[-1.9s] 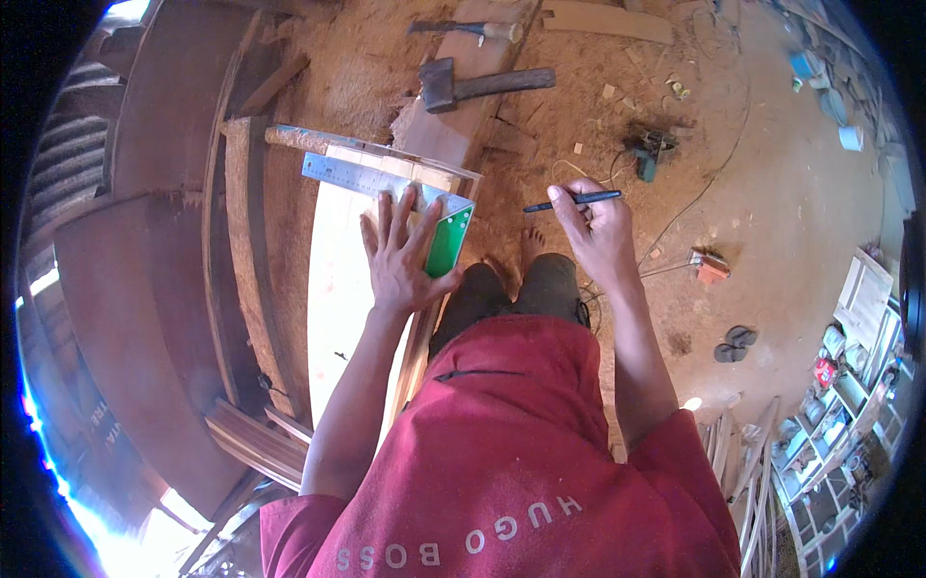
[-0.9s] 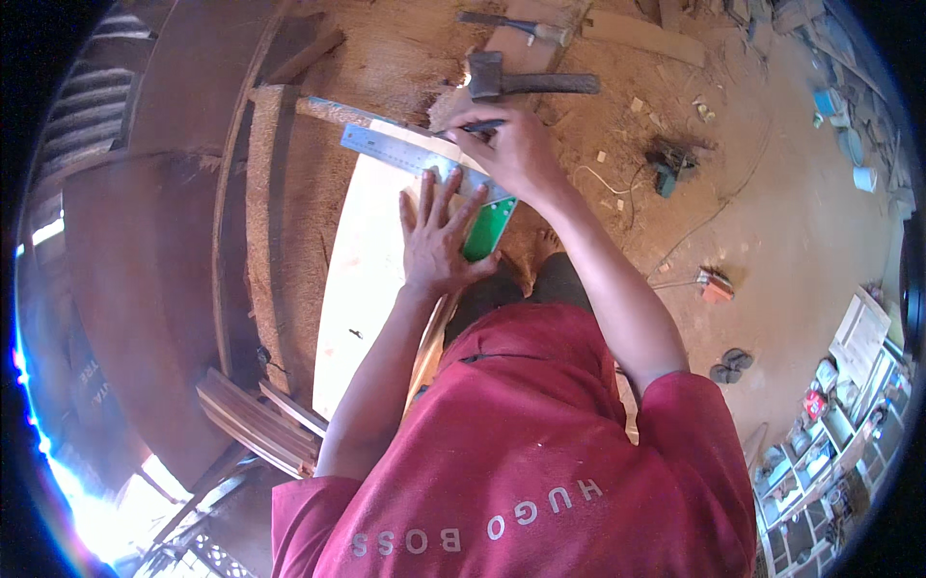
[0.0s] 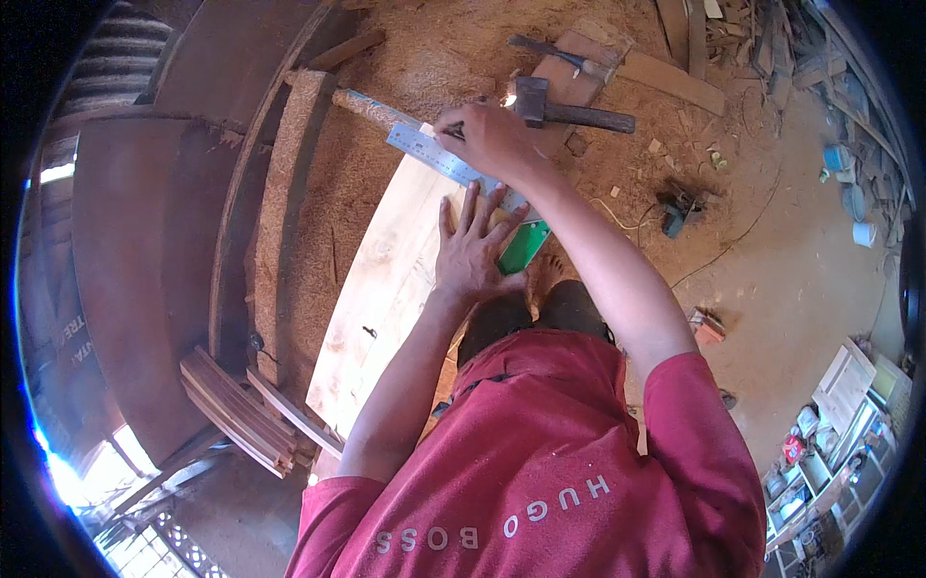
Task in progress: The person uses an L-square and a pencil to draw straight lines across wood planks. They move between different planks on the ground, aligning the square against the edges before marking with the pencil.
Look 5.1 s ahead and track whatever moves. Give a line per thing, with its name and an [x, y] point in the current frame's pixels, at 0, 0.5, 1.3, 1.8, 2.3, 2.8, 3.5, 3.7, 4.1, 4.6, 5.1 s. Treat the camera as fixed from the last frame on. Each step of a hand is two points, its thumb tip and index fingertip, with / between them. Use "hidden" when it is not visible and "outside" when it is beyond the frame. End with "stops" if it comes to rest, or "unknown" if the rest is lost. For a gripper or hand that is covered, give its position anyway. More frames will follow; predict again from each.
metal L-square with green handle: [463, 172] [485, 174] [374, 416] [369, 406] [368, 412] [368, 412] [373, 411] [377, 414] [377, 416] [373, 412] [367, 414]
black pen: [453, 130] [656, 238] [372, 235] [316, 326] [323, 395] [328, 413] [338, 421] [343, 427] [346, 431] [307, 394] [285, 379]
left hand: [523, 275]/[522, 209] [524, 264]/[524, 203] [405, 444]/[410, 436] [385, 413]/[401, 419] [382, 419]/[396, 421] stops
right hand: [440, 138]/[440, 130] [637, 234]/[641, 235] [357, 242]/[379, 244] [311, 332]/[323, 328] [332, 402]/[329, 397] [338, 420]/[336, 415] [348, 431]/[350, 424] [353, 438]/[356, 430] [356, 441]/[357, 433] [317, 403]/[320, 395] [294, 385]/[293, 378]

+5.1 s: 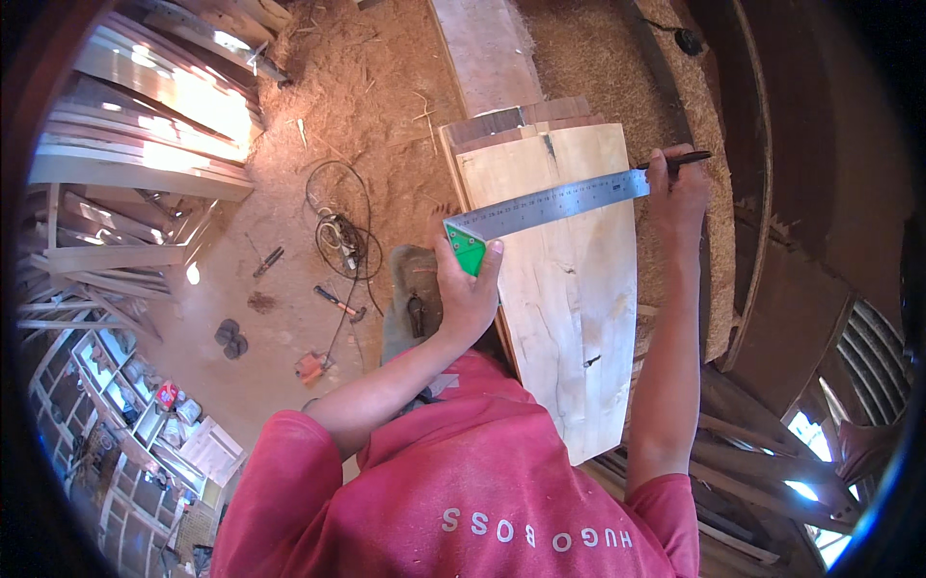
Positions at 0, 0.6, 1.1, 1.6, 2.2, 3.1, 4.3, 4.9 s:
metal L-square with green handle: [521, 212] [557, 202] [526, 231] [517, 185] [517, 184] [505, 190] [512, 187] [515, 187]
black pen: [674, 160] [449, 207] [659, 228] [662, 236] [646, 225] [539, 156] [614, 135] [663, 134]
left hand: [497, 242]/[466, 227] [502, 240]/[465, 222] [505, 258]/[474, 240] [493, 216]/[466, 205] [491, 219]/[463, 201] [497, 217]/[462, 200] [493, 220]/[465, 207] [493, 217]/[462, 214]
right hand: [655, 154]/[658, 159] [464, 210]/[472, 198] [646, 205]/[634, 207] [657, 217]/[645, 217] [639, 206]/[629, 207] [505, 149]/[510, 163] [605, 134]/[615, 131] [642, 121]/[639, 134]

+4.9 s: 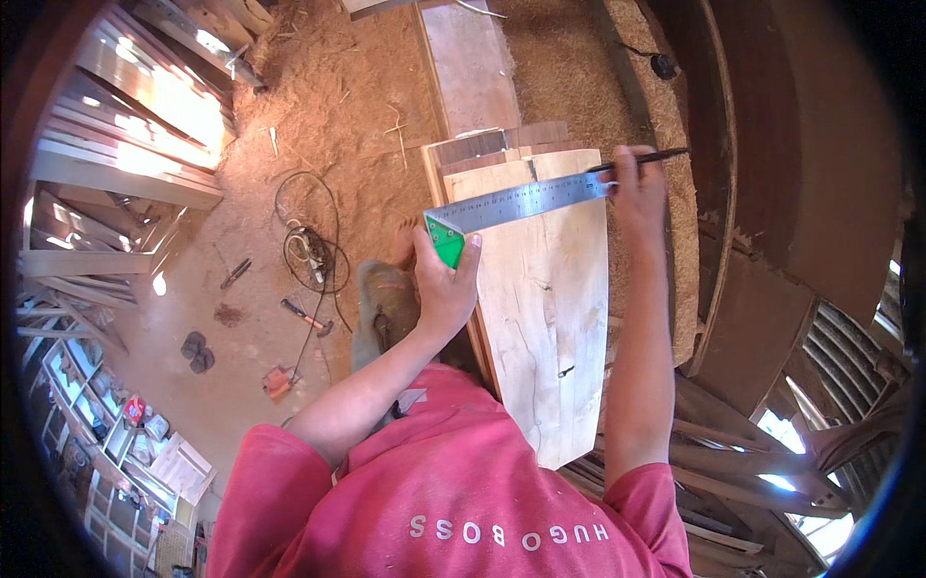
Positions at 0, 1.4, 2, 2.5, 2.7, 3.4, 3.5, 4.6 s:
metal L-square with green handle: [498, 208] [390, 98] [528, 10] [579, 110] [562, 107] [593, 258] [598, 298] [565, 439]
black pen: [638, 159] [517, 468] [571, 512] [580, 442] [575, 481] [532, 428] [542, 445] [553, 484]
wide pale wooden plank: [538, 308] [540, 367] [586, 452] [549, 356] [557, 379] [563, 434] stops
left hand: [476, 236]/[446, 233] [430, 119]/[420, 102] [550, 48]/[548, 31] [567, 149]/[561, 114] [559, 138]/[545, 113] [598, 275]/[595, 264] [600, 312]/[603, 302] [572, 424]/[595, 411]
right hand: [619, 147]/[614, 158] [521, 468]/[505, 461] [579, 505]/[572, 494] [575, 437]/[571, 441] [583, 470]/[572, 462] [536, 420]/[537, 413] [543, 437]/[542, 429] [559, 475]/[560, 466]

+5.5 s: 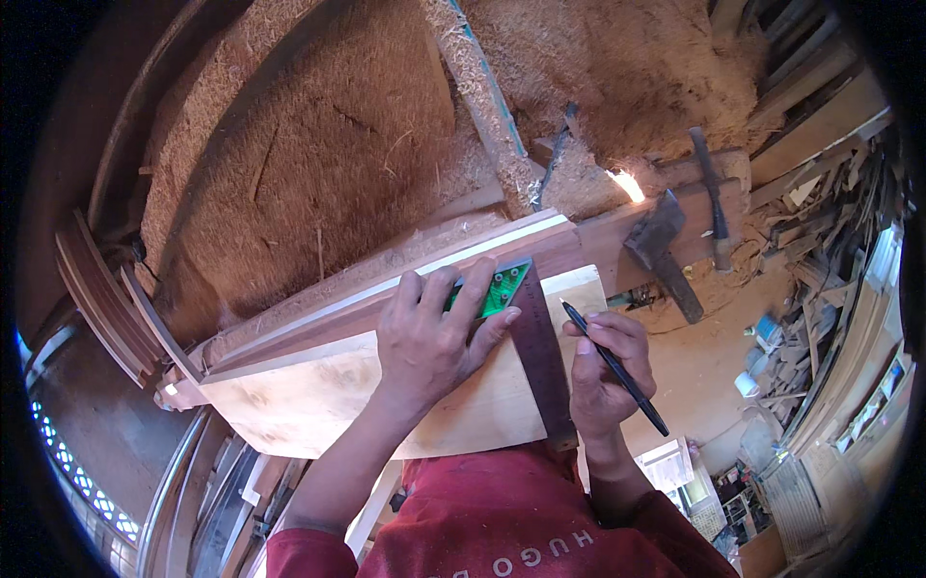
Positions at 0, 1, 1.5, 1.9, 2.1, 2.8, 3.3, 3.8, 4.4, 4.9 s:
metal L-square with green handle: [535, 321] [535, 326] [534, 329] [537, 337] [534, 334] [533, 338] [551, 331] [566, 320] stops
black pen: [615, 367] [606, 366] [604, 365] [601, 394] [599, 432] [604, 473] [637, 422] [643, 387] [639, 363] [636, 356]
right hand: [580, 340]/[588, 328] [570, 336]/[579, 324] [569, 334]/[578, 322] [571, 363]/[578, 355] [575, 403]/[583, 396] [588, 444]/[595, 445] [618, 394]/[621, 389] [618, 361]/[621, 353] [606, 334]/[615, 327] [598, 326]/[609, 314]

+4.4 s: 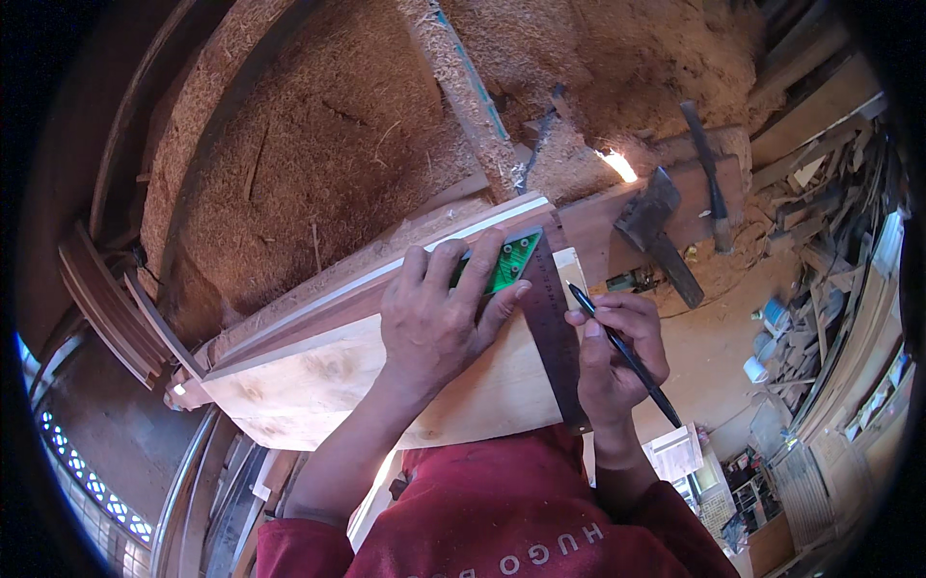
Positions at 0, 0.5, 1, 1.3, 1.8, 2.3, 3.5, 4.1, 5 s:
metal L-square with green handle: [548, 303] [547, 304] [546, 307] [547, 316] [546, 322] [548, 317] [306, 492] [244, 395] [245, 392]
black pen: [625, 353] [621, 345] [616, 355] [615, 418] [616, 445] [603, 282] [368, 466] [220, 344] [227, 329]
left hand: [522, 288]/[496, 230] [520, 286]/[496, 231] [518, 280]/[495, 227] [513, 271]/[491, 221] [515, 265]/[487, 213] [515, 267]/[490, 217] [316, 488]/[303, 488] [271, 416]/[247, 405] [249, 359]/[227, 349]
right hand: [589, 322]/[598, 313] [581, 313]/[592, 300] [578, 325]/[590, 314] [588, 391]/[598, 388] [596, 425]/[605, 423] [575, 305]/[584, 297] [363, 475]/[360, 462] [237, 375]/[237, 355] [240, 355]/[241, 350]

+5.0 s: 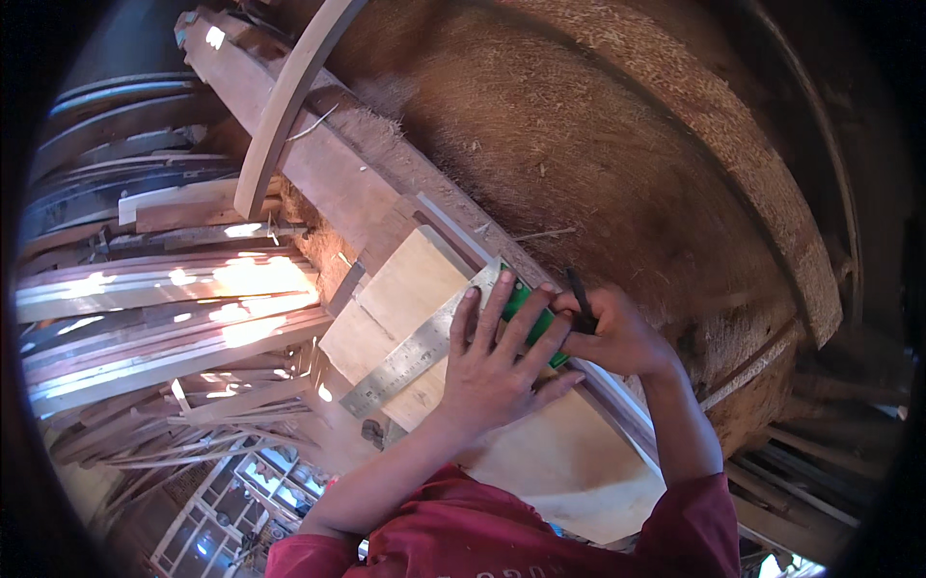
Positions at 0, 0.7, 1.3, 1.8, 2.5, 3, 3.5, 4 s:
metal L-square with green handle: [449, 321] [456, 333] [459, 338] [460, 339] [461, 329] [494, 297] [512, 282] [432, 345]
black pen: [580, 296] [601, 307] [614, 310] [613, 310] [678, 241] [356, 370] [363, 368] [397, 345]
left hand: [575, 371]/[564, 319] [573, 363]/[567, 322] [575, 361]/[569, 324] [576, 362]/[569, 327] [580, 358]/[572, 319] [588, 350]/[590, 305] [592, 332]/[594, 296] [499, 337]/[525, 282]
right hand: [559, 340]/[557, 330] [562, 342]/[558, 330] [572, 338]/[564, 326] [568, 339]/[562, 324] [636, 265]/[615, 257] [337, 389]/[342, 379] [348, 382]/[351, 378] [382, 356]/[384, 352]

